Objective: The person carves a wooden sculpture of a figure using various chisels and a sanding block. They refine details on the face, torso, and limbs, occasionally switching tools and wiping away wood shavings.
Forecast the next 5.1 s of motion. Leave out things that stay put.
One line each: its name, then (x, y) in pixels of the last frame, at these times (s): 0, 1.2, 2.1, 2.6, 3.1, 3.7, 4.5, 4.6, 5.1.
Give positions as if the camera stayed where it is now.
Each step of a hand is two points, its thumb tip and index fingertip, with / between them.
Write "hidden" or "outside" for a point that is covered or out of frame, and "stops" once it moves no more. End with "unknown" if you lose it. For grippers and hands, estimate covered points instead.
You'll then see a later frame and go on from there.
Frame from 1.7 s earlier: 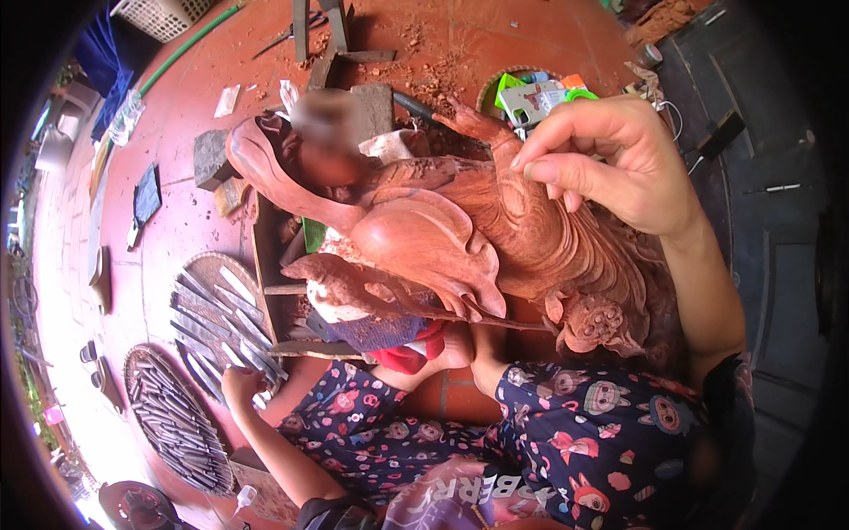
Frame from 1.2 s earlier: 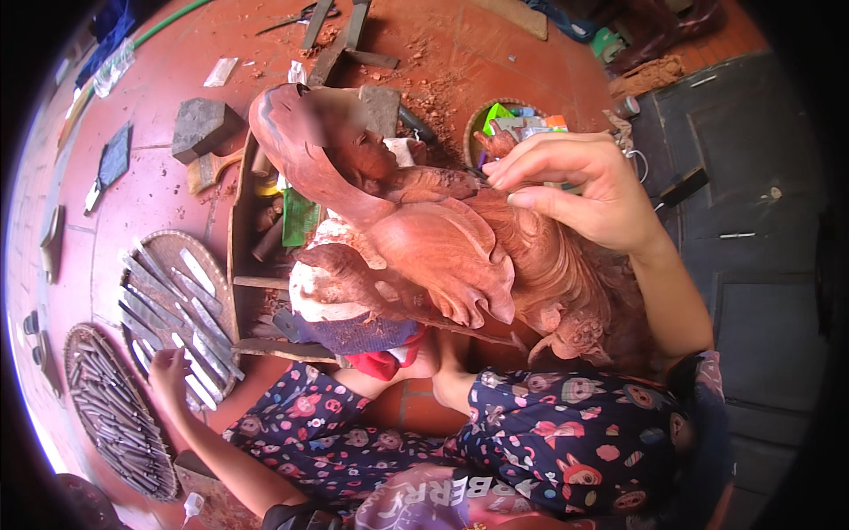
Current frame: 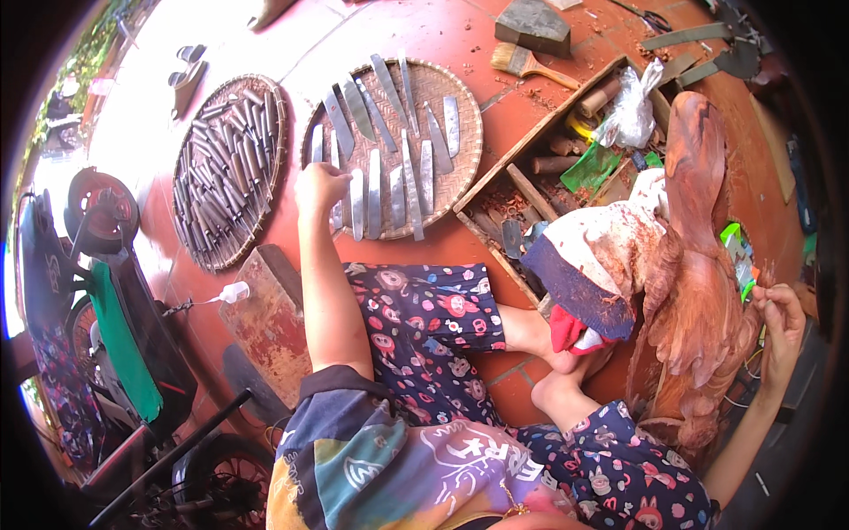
flat steel scraper blade with rounded end: (336, 209) (788, 319) (775, 293) (779, 292) (777, 293) (774, 294) (773, 296) (773, 304) (776, 295)
left hand: (348, 179)/(342, 179) (707, 481)/(746, 463) (747, 445)/(791, 378) (743, 443)/(787, 373) (738, 443)/(786, 379) (739, 441)/(784, 379) (732, 444)/(782, 380) (730, 445)/(781, 386) (734, 445)/(783, 388)
right hand: (766, 306)/(767, 298) (773, 328)/(756, 311) (742, 309)/(740, 303) (737, 315)/(736, 307) (744, 314)/(736, 314) (740, 314)/(734, 314) (740, 316)/(734, 313) (739, 325)/(734, 319) (741, 315)/(737, 310)

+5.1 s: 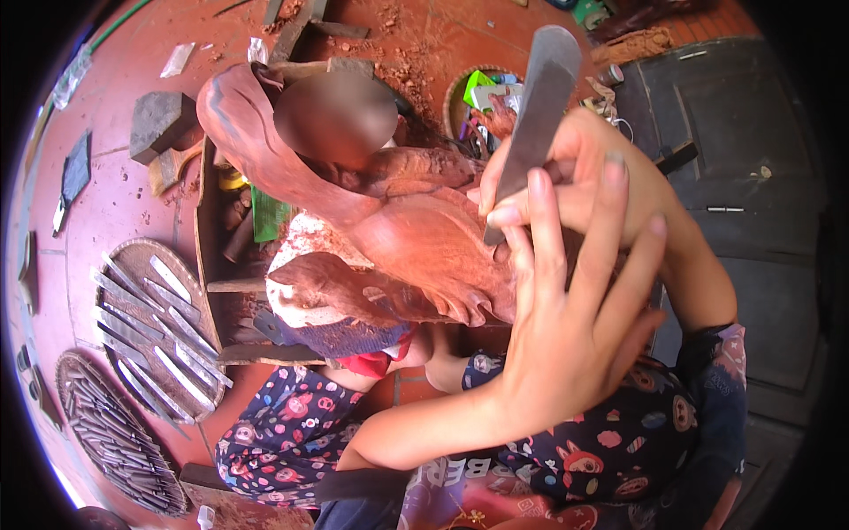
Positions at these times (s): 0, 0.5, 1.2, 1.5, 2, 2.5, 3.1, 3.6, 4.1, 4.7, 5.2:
flat steel scraper blade with rounded end: (536, 129) (528, 129) (534, 129) (532, 127) (529, 124) (533, 124) (525, 113) (522, 116) (517, 125) (511, 118) (532, 115)
left hand: (641, 311)/(655, 215) (643, 310)/(653, 209) (637, 305)/(655, 212) (637, 302)/(656, 207) (639, 296)/(653, 197) (639, 302)/(654, 196) (637, 293)/(648, 188) (636, 286)/(652, 186) (637, 290)/(647, 183) (633, 282)/(645, 181) (638, 289)/(639, 182)
right hand: (497, 208)/(493, 201) (494, 200)/(497, 196) (503, 210)/(501, 206) (486, 186)/(487, 189) (499, 206)/(497, 192) (508, 210)/(493, 195) (495, 199)/(483, 187) (496, 205)/(485, 200) (499, 210)/(495, 202) (486, 206)/(520, 206) (484, 213)/(484, 202)

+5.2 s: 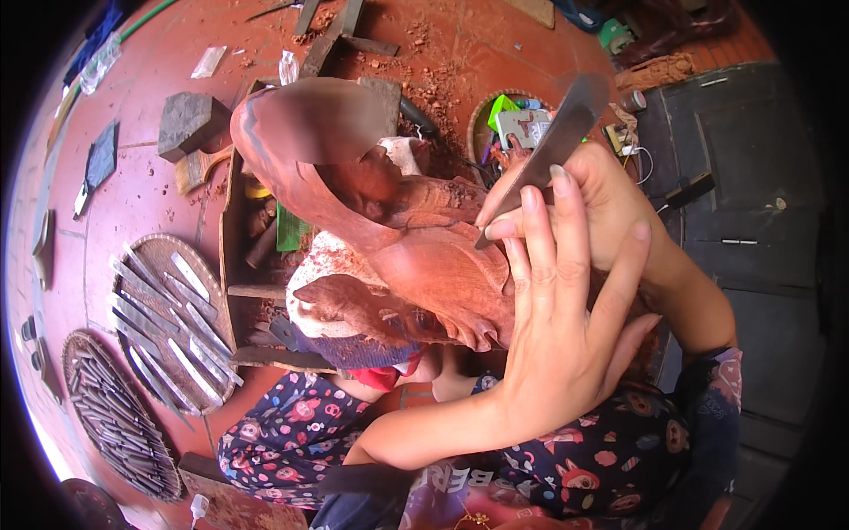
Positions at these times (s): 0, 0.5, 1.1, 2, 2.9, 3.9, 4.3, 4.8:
flat steel scraper blade with rounded end: (549, 156) (525, 171) (532, 148) (520, 165) (495, 135) (509, 146) stops
left hand: (639, 327)/(645, 228) (639, 346)/(651, 246) (632, 328)/(644, 226) (633, 329)/(648, 234) (631, 299)/(637, 194) (636, 304)/(635, 196) (639, 309)/(638, 195) (634, 308)/(627, 193)
right hand: (497, 249)/(499, 238) (491, 255)/(494, 239) (481, 227)/(481, 216) (503, 246)/(495, 235) (486, 217)/(493, 211) (486, 236)/(531, 214) (496, 228)/(514, 222) (486, 227)/(525, 215)

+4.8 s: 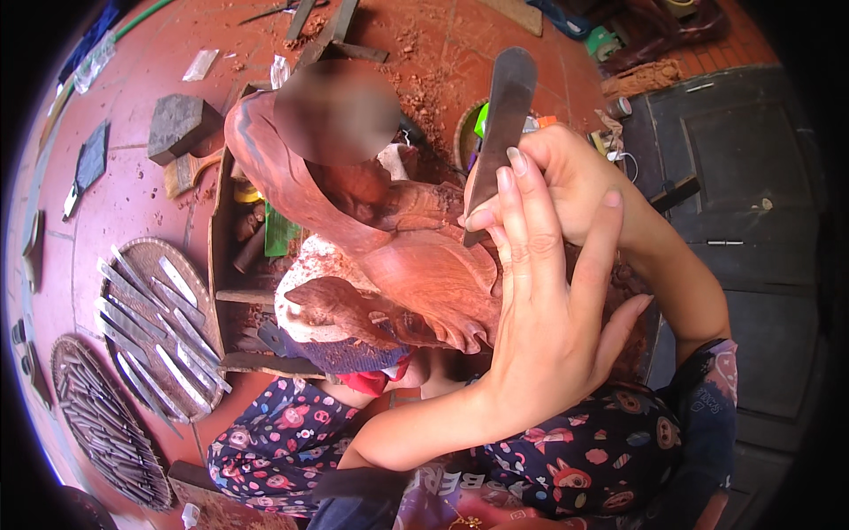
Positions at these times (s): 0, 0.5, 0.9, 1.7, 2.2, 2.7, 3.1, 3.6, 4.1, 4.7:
flat steel scraper blade with rounded end: (499, 143) (515, 152) (542, 153) (536, 154) (530, 151) (526, 155) (544, 162) (533, 162) (520, 158) (654, 229)
left hand: (623, 306)/(615, 192) (630, 311)/(615, 196) (627, 322)/(626, 209) (629, 318)/(626, 209) (628, 313)/(629, 205) (626, 315)/(632, 208) (626, 329)/(635, 223) (618, 319)/(627, 214) (617, 315)/(630, 208) (588, 444)/(603, 420)
right hand: (476, 228)/(515, 216) (485, 224)/(522, 212) (492, 232)/(529, 229) (491, 233)/(500, 218) (492, 225)/(499, 212) (493, 228)/(504, 212) (495, 245)/(515, 229) (489, 238)/(504, 225) (483, 237)/(513, 224) (618, 234)/(591, 194)

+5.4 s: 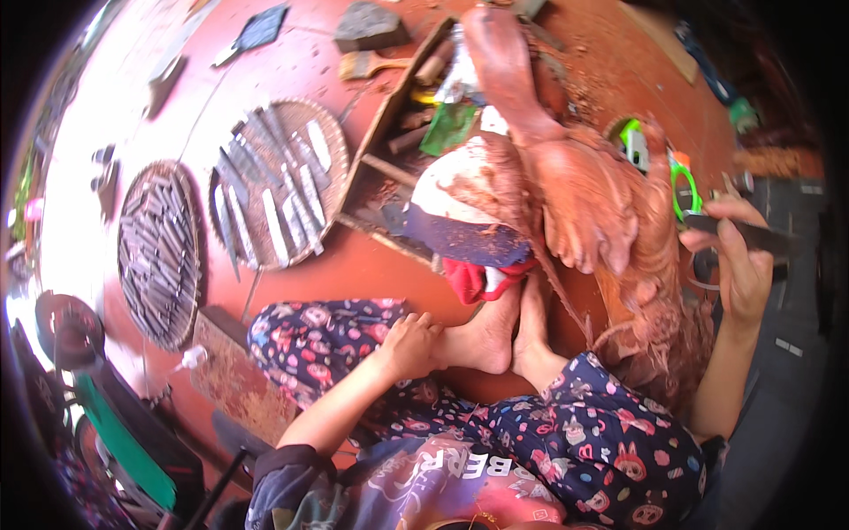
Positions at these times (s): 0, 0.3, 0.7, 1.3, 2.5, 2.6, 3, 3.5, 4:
flat steel scraper blade with rounded end: (740, 233) (759, 233) (759, 256) (686, 280) (518, 348) (502, 323) (473, 271) (471, 265) (472, 259)
small piece of blue sandpaper: (397, 219) (397, 219) (437, 229) (528, 256) (635, 273) (698, 215) (661, 212) (649, 177) (611, 132)
left hand: (442, 365)/(437, 330) (374, 202)/(367, 203) (411, 208)/(403, 206) (473, 267)/(529, 267) (502, 282)/(550, 281) (476, 265)/(531, 250) (435, 215)/(496, 207) (441, 211)/(500, 216) (441, 211)/(495, 213)
right hand: (726, 220)/(710, 200) (744, 226)/(729, 205) (738, 242)/(726, 227) (650, 361)/(660, 344) (652, 301)/(659, 262) (698, 244)/(704, 215) (661, 243)/(657, 201) (653, 203)/(648, 176) (625, 158)/(630, 162)

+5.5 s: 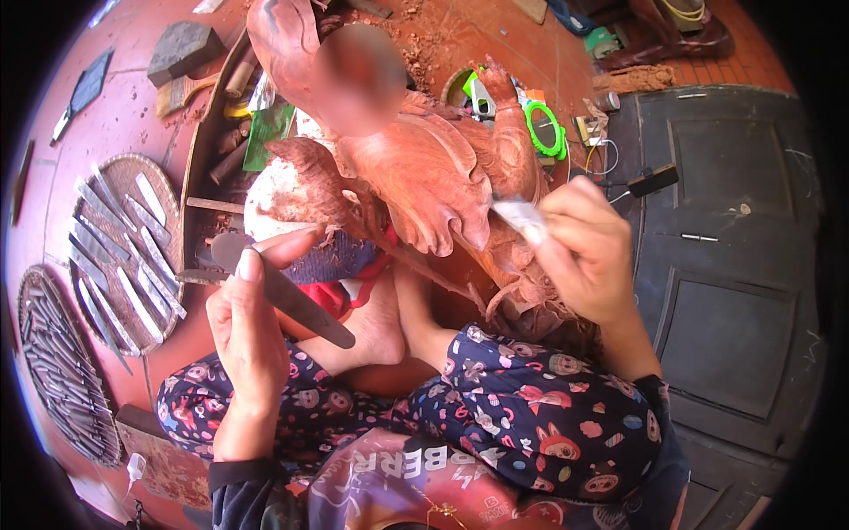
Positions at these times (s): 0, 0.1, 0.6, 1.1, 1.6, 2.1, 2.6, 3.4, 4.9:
flat steel scraper blade with rounded end: (284, 291) (277, 284) (275, 288) (273, 285) (274, 284) (271, 285) (262, 295) (253, 304) (160, 345)
small piece of blue sandpaper: (520, 219) (526, 183) (496, 232) (569, 214) (500, 235) (491, 242) (471, 210) (560, 199) hidden
left hand: (241, 255)/(298, 242) (231, 245)/(292, 225) (236, 255)/(299, 242) (239, 252)/(304, 243) (241, 248)/(303, 231) (239, 255)/(307, 243) (231, 268)/(302, 250) (213, 271)/(287, 255) (175, 303)/(195, 277)
right hand: (535, 227)/(524, 214) (537, 208)/(537, 196) (512, 267)/(493, 218) (588, 232)/(561, 206) (496, 228)/(507, 222) (493, 243)/(502, 225) (464, 207)/(479, 186) (542, 196)/(580, 174) (498, 350)/(483, 316)

